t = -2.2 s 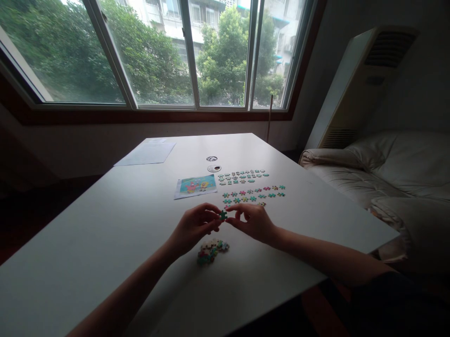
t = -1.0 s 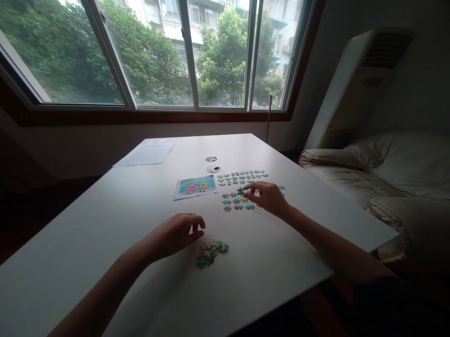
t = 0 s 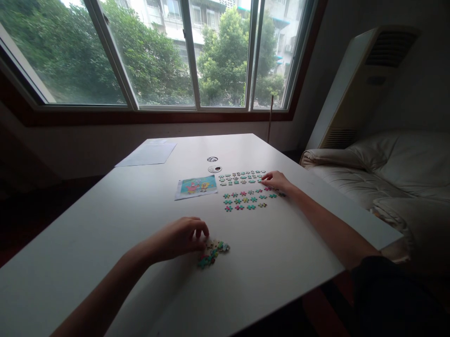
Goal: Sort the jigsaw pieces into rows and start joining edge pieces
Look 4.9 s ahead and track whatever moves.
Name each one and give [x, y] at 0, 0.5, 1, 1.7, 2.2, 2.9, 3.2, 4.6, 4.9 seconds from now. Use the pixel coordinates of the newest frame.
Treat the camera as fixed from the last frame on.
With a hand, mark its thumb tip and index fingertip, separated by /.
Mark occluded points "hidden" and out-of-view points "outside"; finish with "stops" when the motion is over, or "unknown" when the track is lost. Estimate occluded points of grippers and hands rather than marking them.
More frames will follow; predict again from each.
teal interlocking jigsaw piece: hidden [206, 243] [214, 230] [221, 225] [241, 193] [243, 189] [257, 193] hidden [274, 205]
left hand: [204, 245]/[207, 242] [204, 243]/[207, 243] [210, 230]/[208, 233] [217, 230]/[216, 230] [203, 229]/[203, 230] [200, 246]/[198, 248] [200, 251]/[197, 250] [205, 245]/[198, 246] [213, 235]/[209, 240]
right hand: [262, 182]/[263, 181] [263, 177]/[264, 177] [235, 213]/[233, 212] [225, 227]/[225, 225] [249, 194]/[247, 193] [252, 193]/[250, 191] [261, 195]/[261, 195] [259, 207]/[258, 208] [233, 237]/[231, 237]

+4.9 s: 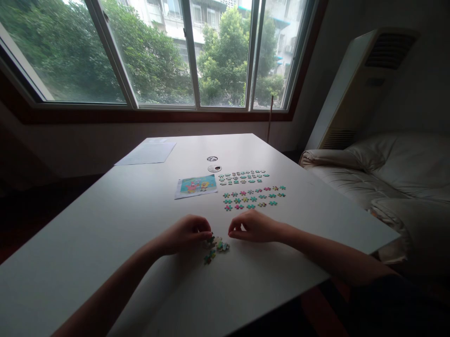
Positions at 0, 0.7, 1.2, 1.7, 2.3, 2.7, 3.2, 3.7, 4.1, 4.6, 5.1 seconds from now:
teal and pink jigsaw piece: [211, 238] [222, 220] [228, 208] [249, 182] [282, 196] [284, 202] stops
green jigsaw edge piece: hidden hidden hidden hidden hidden hidden [212, 242] [225, 227] [227, 224] [224, 216] [238, 199]
left hand: [213, 233]/[209, 238] [222, 217]/[216, 227] [220, 222]/[220, 223] [216, 243]/[217, 239] [213, 249]/[215, 248] [212, 244]/[215, 243] [210, 248]/[214, 242] [222, 225]/[220, 228] [226, 228]/[224, 229] [224, 224]/[222, 228] [211, 228]/[211, 227]
right hand: [233, 235]/[231, 235] [227, 227]/[228, 221] [237, 209]/[235, 209] [256, 186]/[254, 186] [287, 197]/[287, 196] [290, 203]/[289, 202] [260, 210]/[260, 211] [233, 229]/[232, 226] [231, 220]/[231, 219] [230, 224]/[229, 213] [243, 206]/[241, 197]

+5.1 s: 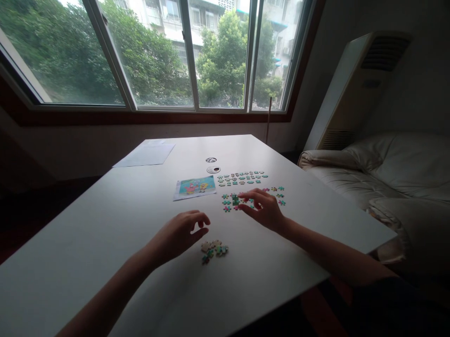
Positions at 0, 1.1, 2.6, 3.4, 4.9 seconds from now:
green jigsaw edge piece: [236, 200] [266, 181] stops
green jigsaw edge piece: hidden [207, 242] [216, 219] [219, 214] [253, 175]
left hand: [209, 229]/[210, 228] [205, 244]/[207, 246] [217, 214]/[219, 218] [220, 218]/[217, 224] [214, 233]/[216, 234]
right hand: [242, 208]/[239, 199] [267, 181]/[267, 179] [225, 224]/[225, 217] [226, 225]/[224, 211] [257, 180]/[255, 173]

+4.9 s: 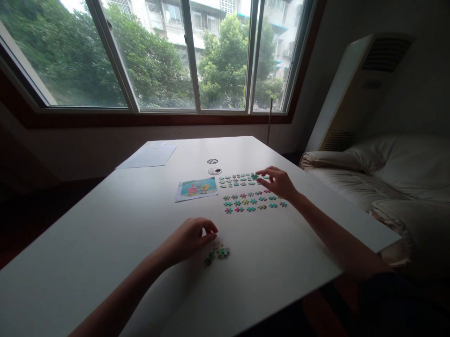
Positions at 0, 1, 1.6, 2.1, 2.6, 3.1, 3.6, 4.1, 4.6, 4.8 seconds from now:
green jigsaw edge piece: [255, 177] [271, 182] stops
green patterned jigsaw edge piece: hidden hidden [226, 251] [226, 249] [222, 224] [221, 221] [228, 212] [241, 194] [272, 177] [277, 182]
left hand: [216, 235]/[218, 237] [216, 238]/[218, 239] [222, 258]/[228, 249] [221, 252]/[230, 249] [222, 227]/[224, 226] [221, 221]/[221, 221] [218, 221]/[218, 219] [213, 232]/[213, 233] [216, 240]/[218, 241] [216, 239]/[217, 240]
right hand: [259, 182]/[256, 175] [274, 184]/[272, 181] [266, 181]/[265, 180] [245, 204]/[242, 205] [239, 214]/[235, 213] [228, 228]/[224, 215] [234, 219]/[230, 209] [246, 203]/[243, 194] [273, 179]/[271, 175] [279, 182]/[279, 180]

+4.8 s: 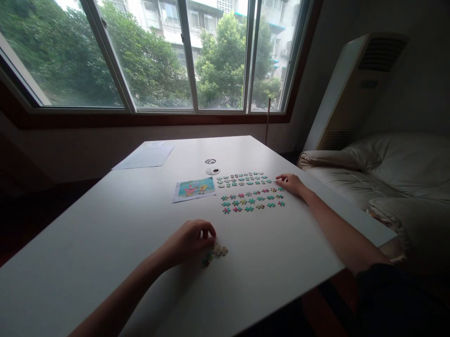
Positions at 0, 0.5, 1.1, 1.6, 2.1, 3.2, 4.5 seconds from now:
pink patterned jigsaw piece: hidden hidden [213, 245] [222, 228] [223, 227] [242, 193] [290, 196]
left hand: [213, 239]/[215, 241] [211, 242]/[217, 237] [211, 245]/[212, 243] [216, 231]/[215, 232] [216, 229]/[217, 232] [221, 246]/[220, 247] [218, 243]/[220, 244]
right hand: [277, 181]/[276, 179] [278, 183]/[277, 181] [245, 204]/[242, 204] [227, 230]/[227, 230] [227, 228]/[226, 228] [250, 197]/[246, 195] [284, 188]/[285, 189]

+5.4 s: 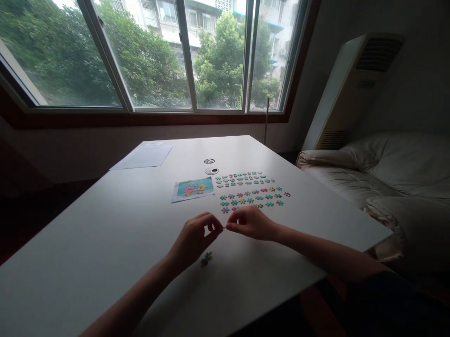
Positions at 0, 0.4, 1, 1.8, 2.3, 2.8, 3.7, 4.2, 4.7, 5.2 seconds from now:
green and red jigsaw piece: [224, 227] [223, 227] [242, 190] [254, 190] [288, 200] [288, 201] [288, 202] [288, 202] [288, 202] hidden
dark green jigsaw piece: [205, 261] [205, 261] [205, 261] [204, 251] [203, 245] [203, 243] [219, 232] [220, 222] [243, 189] [245, 187]
left hand: [220, 229]/[219, 233] [219, 231]/[220, 234] [208, 244]/[212, 242] [208, 251]/[215, 252] [202, 252]/[208, 244] [203, 248]/[207, 247] [215, 235]/[218, 224] [216, 227]/[217, 220] [206, 226]/[208, 225] [204, 224]/[206, 225]
right hand: [228, 228]/[228, 229] [226, 227]/[226, 230] [251, 194]/[250, 192] [258, 189]/[258, 190] [290, 201]/[295, 201] [288, 200]/[294, 201] [226, 233]/[223, 230] [230, 221]/[228, 220] [252, 192]/[250, 191] [254, 190]/[251, 187]

